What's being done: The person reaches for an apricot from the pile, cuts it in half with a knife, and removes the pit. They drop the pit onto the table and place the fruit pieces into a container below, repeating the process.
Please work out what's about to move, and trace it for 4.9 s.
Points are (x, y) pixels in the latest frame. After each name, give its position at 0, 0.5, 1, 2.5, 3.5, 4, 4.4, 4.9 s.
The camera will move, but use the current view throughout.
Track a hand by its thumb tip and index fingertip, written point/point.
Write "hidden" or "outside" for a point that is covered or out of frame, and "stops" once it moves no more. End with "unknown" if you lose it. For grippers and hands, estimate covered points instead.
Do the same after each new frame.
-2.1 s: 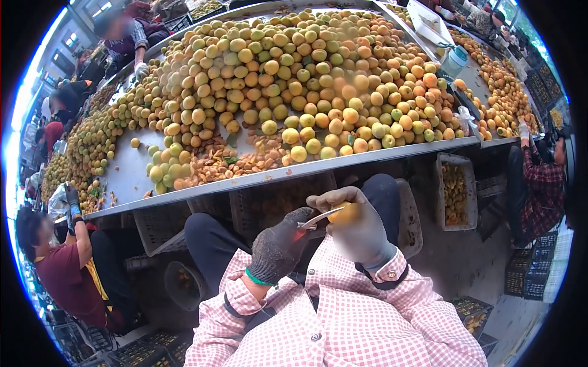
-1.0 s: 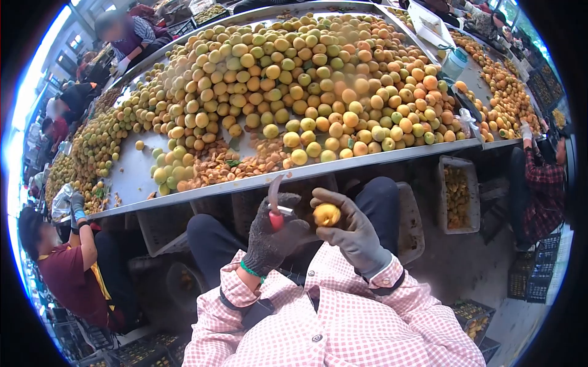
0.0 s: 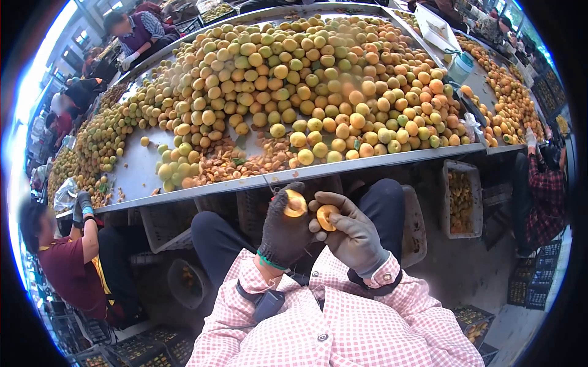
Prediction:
red-handled curved knife: (275, 195) (251, 194) (209, 195) (292, 232) (301, 235) (311, 224) (305, 215) (307, 228)
yellow apricot: (298, 139) (298, 139) (298, 139) (329, 225) (332, 223) (334, 212) (350, 201) (340, 214)
left hand: (289, 202)/(302, 198) (263, 197)/(266, 192) (219, 194)/(230, 191) (302, 245)/(299, 233) (302, 241)/(303, 226) (312, 234)/(308, 218) (315, 224)/(313, 211) (316, 238)/(310, 217)
right hand: (337, 214)/(322, 195) (325, 222)/(318, 201) (316, 190)/(310, 182) (320, 230)/(321, 205) (334, 232)/(324, 203) (321, 230)/(318, 192) (336, 212)/(340, 180) (326, 228)/(333, 200)

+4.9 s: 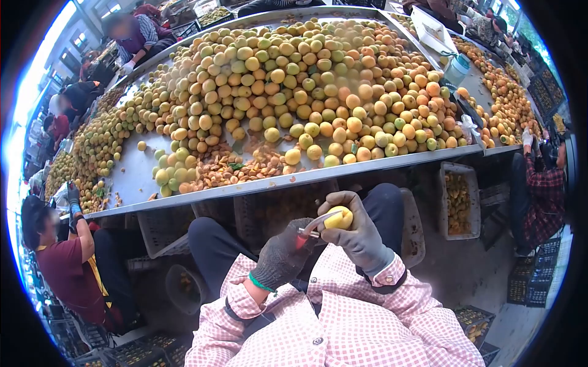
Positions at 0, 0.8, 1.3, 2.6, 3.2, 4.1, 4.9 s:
red-handled curved knife: (305, 233) (308, 229) (316, 220) (295, 218) (306, 218) (282, 204) (274, 207)
yellow apricot: (338, 218) (338, 221) (337, 210) (332, 224) (319, 230) (324, 220) (305, 221)
left hand: (314, 243)/(308, 222) (309, 232)/(309, 215) (315, 230)/(315, 215) (316, 239)/(306, 216) (335, 247)/(317, 201) (295, 211)/(317, 202) (287, 211)/(288, 200)
right hand: (324, 233)/(331, 204) (316, 231)/(331, 205) (342, 213)/(326, 189) (346, 216)/(329, 211) (336, 216)/(326, 224) (338, 196)/(320, 209) (299, 218)/(299, 215)

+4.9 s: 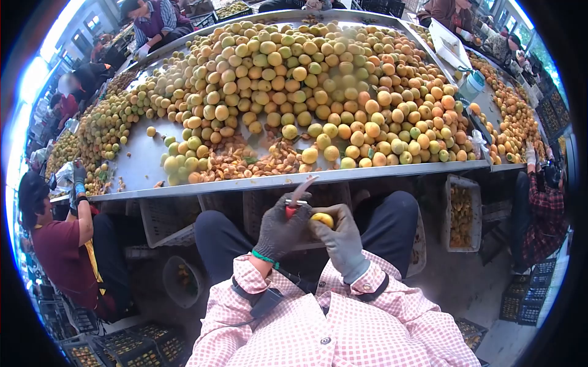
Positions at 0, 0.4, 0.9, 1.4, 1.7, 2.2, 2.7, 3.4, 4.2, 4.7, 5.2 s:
red-handled curved knife: (292, 204) (283, 207) (269, 203) (275, 207) (281, 215) (286, 213) (289, 206) (277, 193) (224, 203) (252, 196) (293, 218)
yellow apricot: (322, 221) (319, 262) (322, 258) (327, 256) (329, 257) (332, 256) (330, 257) (327, 245) hidden hidden hidden
yellow apricot: (331, 153) (331, 153) (331, 153) (331, 153) (331, 153) (331, 153) (331, 153) (331, 153) (331, 153) (328, 131) (332, 212)
left hand: (306, 209)/(306, 199) (307, 221)/(324, 210) (285, 204)/(299, 196) (301, 206)/(306, 202) (301, 216)/(310, 209) (315, 216)/(319, 209) (318, 211)/(321, 205) (298, 189)/(303, 197) (235, 202)/(241, 201) (269, 198)/(270, 198) (311, 230)/(304, 215)
right hand: (318, 217)/(317, 214) (317, 248)/(299, 250) (312, 267)/(311, 252) (314, 261)/(317, 249) (320, 261)/(318, 250) (322, 259)/(321, 249) (320, 261)/(325, 244) (323, 241)/(321, 233) (275, 165)/(268, 150) (317, 143)/(321, 128) (325, 214)/(321, 203)

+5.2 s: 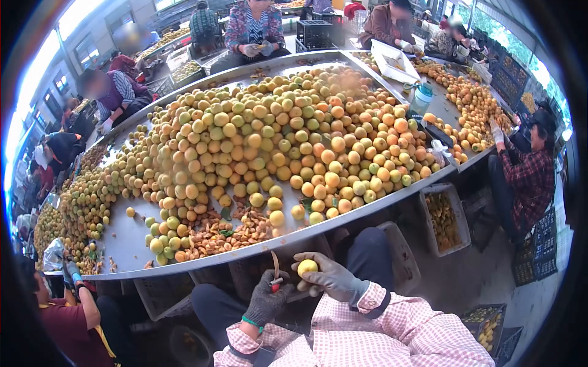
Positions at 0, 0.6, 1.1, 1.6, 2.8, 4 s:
red-handled curved knife: (276, 281) (299, 276) (301, 285) (305, 292) (297, 303) (274, 287)
yellow apricot: (308, 269) (316, 282) (319, 283) (320, 291) (329, 286) (343, 243)
left hand: (294, 288)/(285, 275) (307, 298)/(298, 285) (307, 301)/(298, 284) (302, 306)/(299, 291) (304, 309)/(300, 295) (288, 290)/(286, 281)
right hand: (301, 274)/(296, 264) (305, 290)/(302, 272) (308, 293)/(304, 279) (307, 305)/(307, 284) (319, 306)/(316, 275) (350, 244)/(340, 230)

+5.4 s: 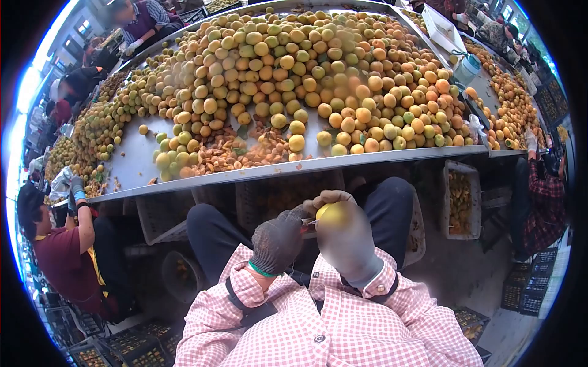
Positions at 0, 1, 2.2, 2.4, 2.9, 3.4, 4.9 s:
red-handled curved knife: (306, 225) (291, 211) (306, 216) (296, 203) (295, 204) (289, 184) (260, 167)
yellow apricot: (331, 217) (344, 189) (326, 237) (314, 229) (318, 232) (313, 217) (302, 204)
left hand: (302, 226)/(305, 210) (305, 218)/(303, 210) (333, 229)/(331, 206) (314, 212)/(314, 199) (316, 212)/(318, 206) (313, 193)/(301, 188) (286, 171)/(283, 173)
right hand: (318, 224)/(323, 194) (358, 187)/(338, 174) (333, 220)/(329, 218) (324, 207)/(320, 214) (328, 220)/(325, 222) (315, 205)/(312, 195) (323, 191)/(311, 191)

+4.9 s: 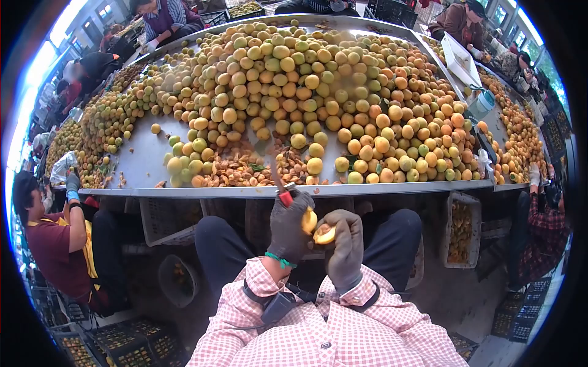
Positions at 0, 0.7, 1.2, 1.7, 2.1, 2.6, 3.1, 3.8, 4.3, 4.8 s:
red-handled curved knife: (283, 190) (293, 206) (300, 206) (293, 200) (279, 213) (270, 219) (272, 234) (234, 211) (221, 212) (205, 210)
yellow apricot: (322, 231) (317, 255) (319, 258) (320, 245) (314, 275) (320, 268) (318, 272) (325, 245) hidden hidden
left hand: (308, 198)/(304, 199) (311, 216)/(318, 206) (312, 217)/(303, 186) (309, 213)/(303, 191) (294, 212)/(312, 221) (287, 225)/(299, 226) (314, 247)/(307, 241) (247, 208)/(264, 219) (232, 208)/(244, 211) (216, 207)/(229, 211)
right hand: (344, 222)/(332, 220) (323, 242)/(309, 244) (319, 246)/(306, 245) (318, 233)/(309, 229) (312, 255)/(295, 264) (309, 279)/(309, 255) (309, 283)/(310, 257) (335, 222)/(312, 230) (301, 216)/(294, 221) (243, 185)/(241, 197)

